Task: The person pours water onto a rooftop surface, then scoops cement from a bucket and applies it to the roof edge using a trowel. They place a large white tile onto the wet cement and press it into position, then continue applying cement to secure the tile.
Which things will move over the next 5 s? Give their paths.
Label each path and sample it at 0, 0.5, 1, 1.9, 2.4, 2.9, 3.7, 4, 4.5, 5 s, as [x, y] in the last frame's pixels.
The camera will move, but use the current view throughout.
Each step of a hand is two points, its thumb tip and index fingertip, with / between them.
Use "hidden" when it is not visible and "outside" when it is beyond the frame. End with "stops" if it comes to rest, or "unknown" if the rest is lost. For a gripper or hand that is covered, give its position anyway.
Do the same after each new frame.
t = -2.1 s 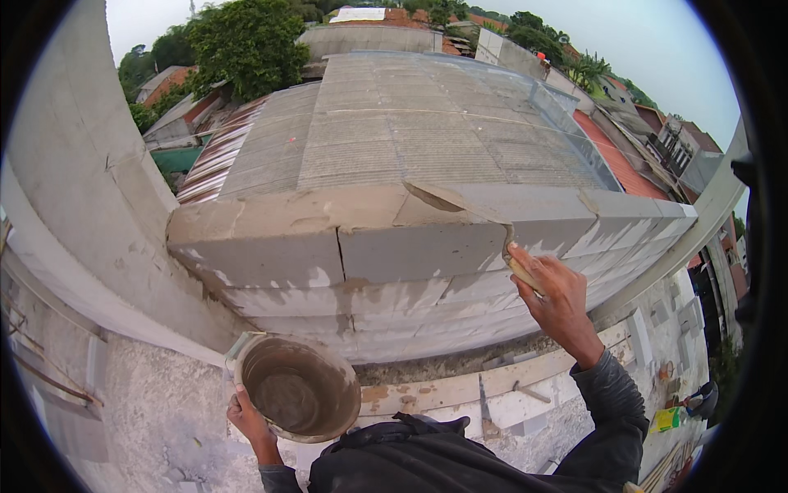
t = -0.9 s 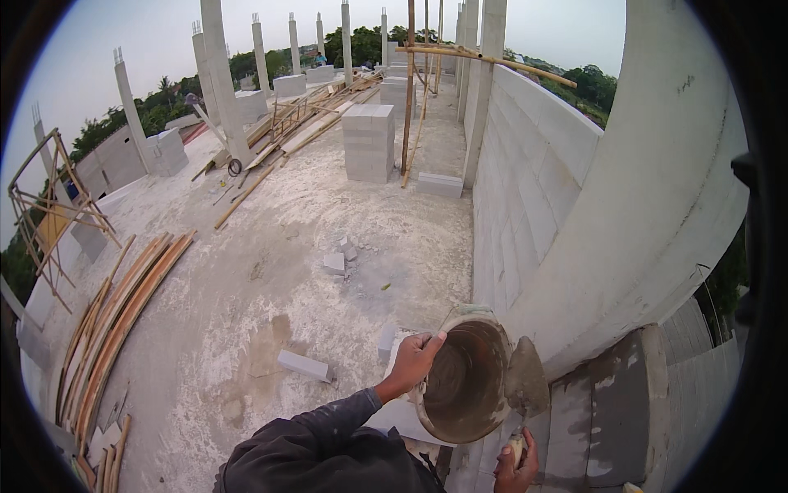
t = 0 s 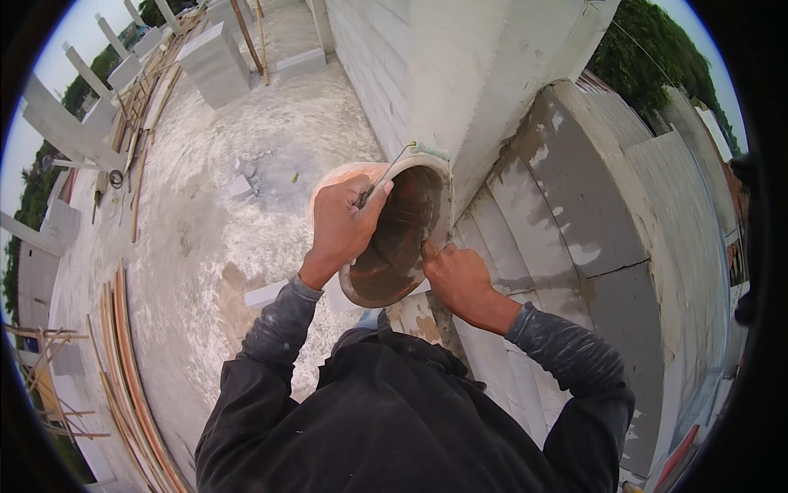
mortar bucket: [389, 229] [430, 244] [420, 249] [434, 181] [423, 163] [443, 189] [354, 226] [324, 232] [323, 228] [327, 238]
wooden-handled trowel: [412, 240] [409, 290] [496, 261] [441, 260] [515, 304] [440, 285] [564, 148] [566, 45] [575, 63] [571, 73]
left hand: [384, 186]/[376, 184] [414, 188]/[402, 205] [388, 189]/[372, 212] [373, 110]/[382, 130] [368, 99]/[366, 123] [418, 139]/[387, 170] [308, 180]/[312, 198] [270, 192]/[277, 208] [277, 184]/[279, 204] [282, 194]/[285, 210]
right hand: [441, 273]/[433, 243] [449, 316]/[438, 307] [516, 321]/[491, 314] [456, 327]/[472, 299] [514, 349]/[533, 328] [462, 324]/[475, 313] [523, 216]/[536, 196] [525, 98]/[565, 91] [530, 115]/[570, 105] [519, 126]/[561, 113]

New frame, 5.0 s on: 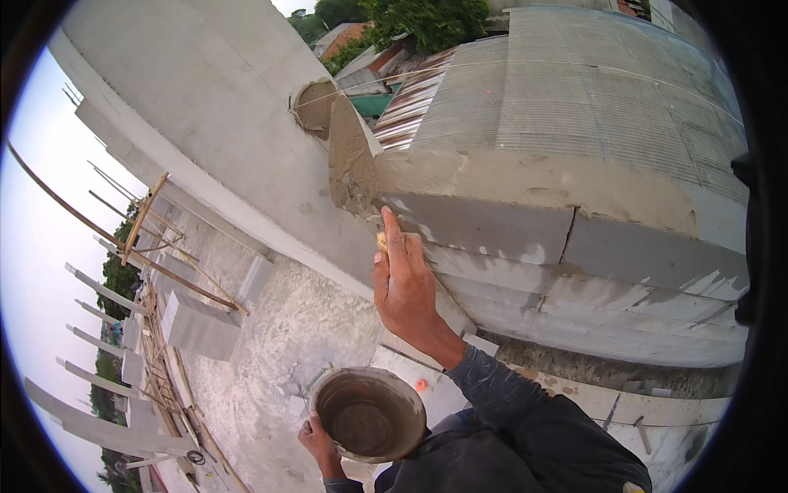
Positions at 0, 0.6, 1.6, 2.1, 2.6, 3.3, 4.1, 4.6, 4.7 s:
mortar bucket: [367, 414] [354, 401] [333, 382] [351, 375] [361, 369] [360, 372] [345, 388] [330, 381] [334, 376]
wooden-handled trowel: [357, 170] [346, 211] [349, 407] [377, 389] [364, 349] [378, 332] [373, 383] [323, 404] [325, 399]
left hand: [310, 413]/[322, 421] [293, 405]/[308, 418] [265, 382]/[274, 409] [285, 369]/[288, 400] [298, 366]/[302, 397] [329, 362]/[323, 393] [292, 415]/[295, 432] [255, 432]/[275, 447] [260, 426]/[282, 442]
right hand: [373, 258]/[385, 211] [360, 281]/[376, 243] [387, 400]/[382, 385] [424, 379]/[405, 363] [425, 360]/[406, 340] [426, 347]/[423, 338] [392, 393]/[400, 385] [360, 420]/[364, 425] [362, 418]/[366, 426]

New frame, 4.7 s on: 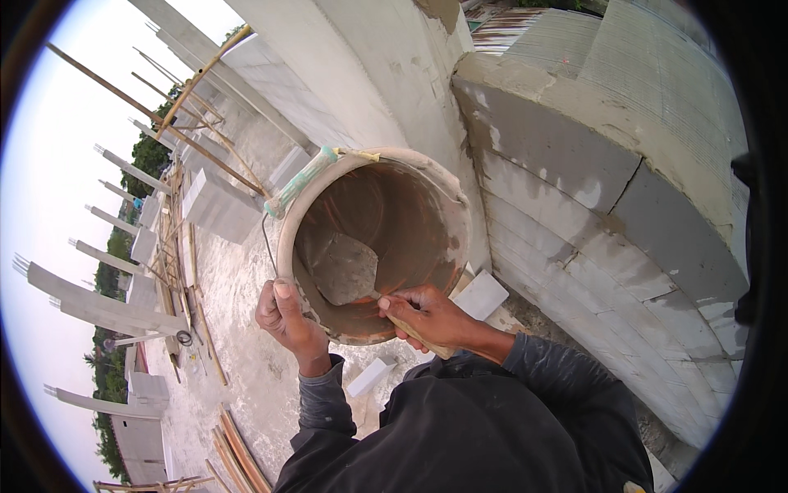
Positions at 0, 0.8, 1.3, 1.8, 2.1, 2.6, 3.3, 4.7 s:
mortar bucket: [373, 243] [349, 307] [350, 307] [357, 308] [358, 312] [363, 312] stops
wooden-handled trowel: [350, 274] [454, 60] [450, 57] [453, 61] [442, 60] [441, 47] [456, 42] [451, 28]
left hand: [277, 281]/[292, 308] [286, 315]/[301, 314] [287, 311]/[303, 313] [295, 309]/[308, 309] [297, 310]/[310, 311] [302, 307]/[317, 312] [303, 311]/[317, 320] [311, 316]/[324, 325]
right hand: [383, 302]/[381, 317] [451, 136]/[473, 108] [448, 128]/[470, 96] [448, 124]/[470, 98] [438, 130]/[460, 101] [451, 126]/[467, 91] [468, 113]/[483, 77] [450, 103]/[464, 63]

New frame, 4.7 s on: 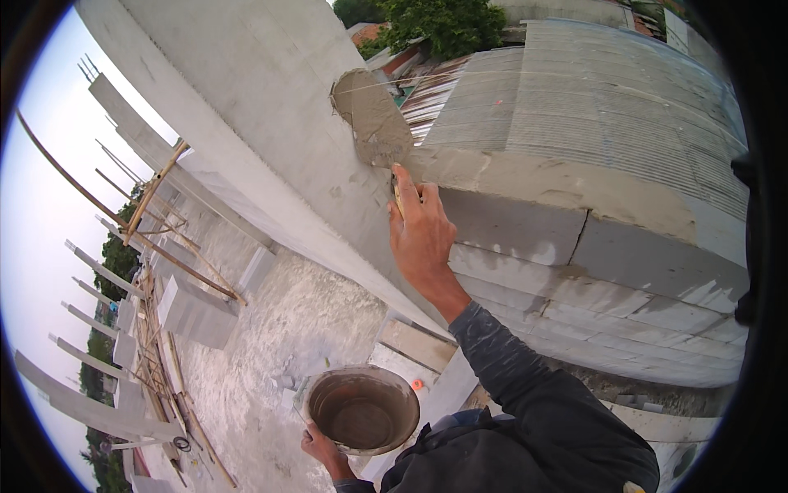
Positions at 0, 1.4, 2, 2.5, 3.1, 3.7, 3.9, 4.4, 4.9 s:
mortar bucket: [362, 409] [359, 410] [369, 410] [369, 408] [373, 408] [380, 402] [379, 400] [397, 388] [443, 369]
wooden-handled trowel: [383, 133] [382, 174] [382, 156] [384, 148] [356, 188] [384, 207] [362, 200] [434, 246] [680, 249]
left hand: [307, 420]/[322, 426] [306, 420]/[320, 424] [313, 415]/[328, 418] [316, 412]/[329, 418] [318, 410]/[332, 422] [325, 404]/[339, 419] [325, 404]/[338, 420] [344, 386]/[355, 400] [394, 356]/[398, 375]
right hand: [394, 209]/[400, 168] [369, 228]/[379, 210] [376, 209]/[380, 188] [368, 197]/[377, 180] [367, 259]/[374, 227] [387, 267]/[386, 243] [362, 256]/[365, 233] [472, 318]/[465, 278] [706, 324]/[714, 285]

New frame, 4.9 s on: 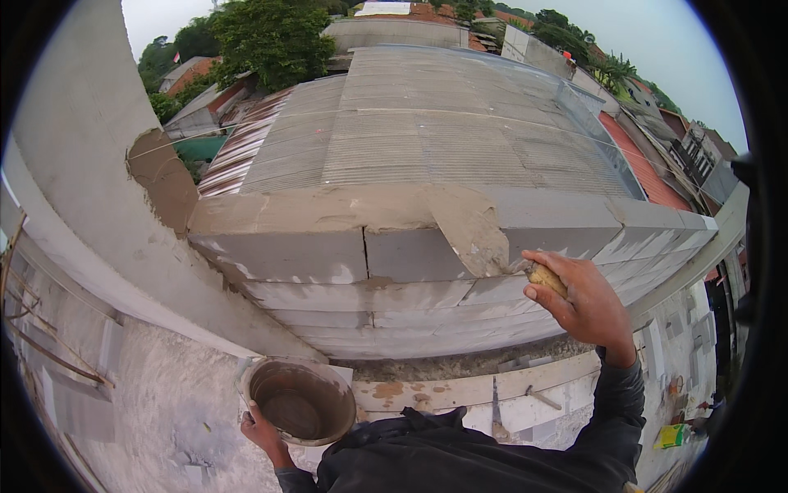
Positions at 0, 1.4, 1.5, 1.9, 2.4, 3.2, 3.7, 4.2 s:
mortar bucket: [298, 401] [310, 398] [310, 397] [299, 412] [282, 400] [282, 407] [280, 394] [300, 389]
wooden-handled trowel: [477, 237] [382, 216] [301, 233] [233, 250] [241, 263] [304, 224] [476, 230] [524, 222]
left hand: [248, 401]/[260, 418] [268, 398]/[274, 421] [267, 399]/[273, 422] [261, 417]/[271, 438] [247, 408]/[258, 426] [245, 412]/[254, 432] [240, 397]/[251, 407] [255, 384]/[264, 400]
right hand: [530, 292]/[530, 255] [445, 242]/[439, 219] [364, 260]/[359, 227] [300, 267]/[271, 245] [288, 274]/[273, 245] [352, 244]/[354, 216] [521, 275]/[524, 250] [559, 260]/[565, 246]

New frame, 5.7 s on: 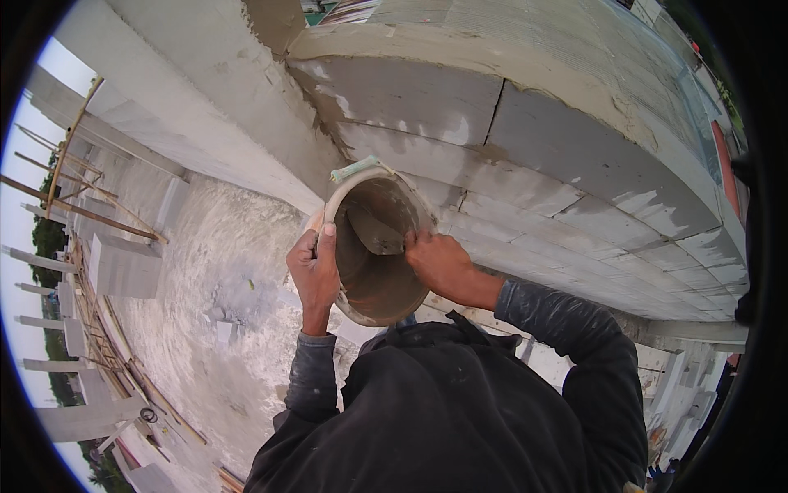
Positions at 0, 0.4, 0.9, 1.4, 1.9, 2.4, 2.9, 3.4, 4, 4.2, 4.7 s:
mortar bucket: [376, 244] [359, 243] [368, 242] [357, 246] [328, 227] [270, 219] [302, 212] [273, 214] [287, 219] [289, 222] [276, 232]
wooden-handled trowel: [379, 234] [368, 261] [382, 231] [385, 250] [341, 270] [404, 269] [413, 217] [468, 253] [361, 289] [333, 220] [291, 257]
left hand: [325, 225]/[319, 259] [298, 234]/[296, 267] [319, 227]/[309, 259] [334, 241]/[309, 270] [260, 231]/[267, 267] [195, 236]/[219, 264] [215, 224]/[238, 239] [191, 240]/[216, 245] [210, 255]/[233, 285] [215, 271]/[242, 295] [191, 332]/[197, 320]
right hand: [424, 256]/[419, 238] [413, 275]/[411, 258] [430, 263]/[428, 250] [413, 260]/[421, 256] [391, 287]/[395, 279] [469, 302]/[460, 274] [462, 269]/[462, 273] [505, 291]/[514, 289] [411, 306]/[433, 311] [391, 247]/[408, 243] [346, 263]/[361, 250]

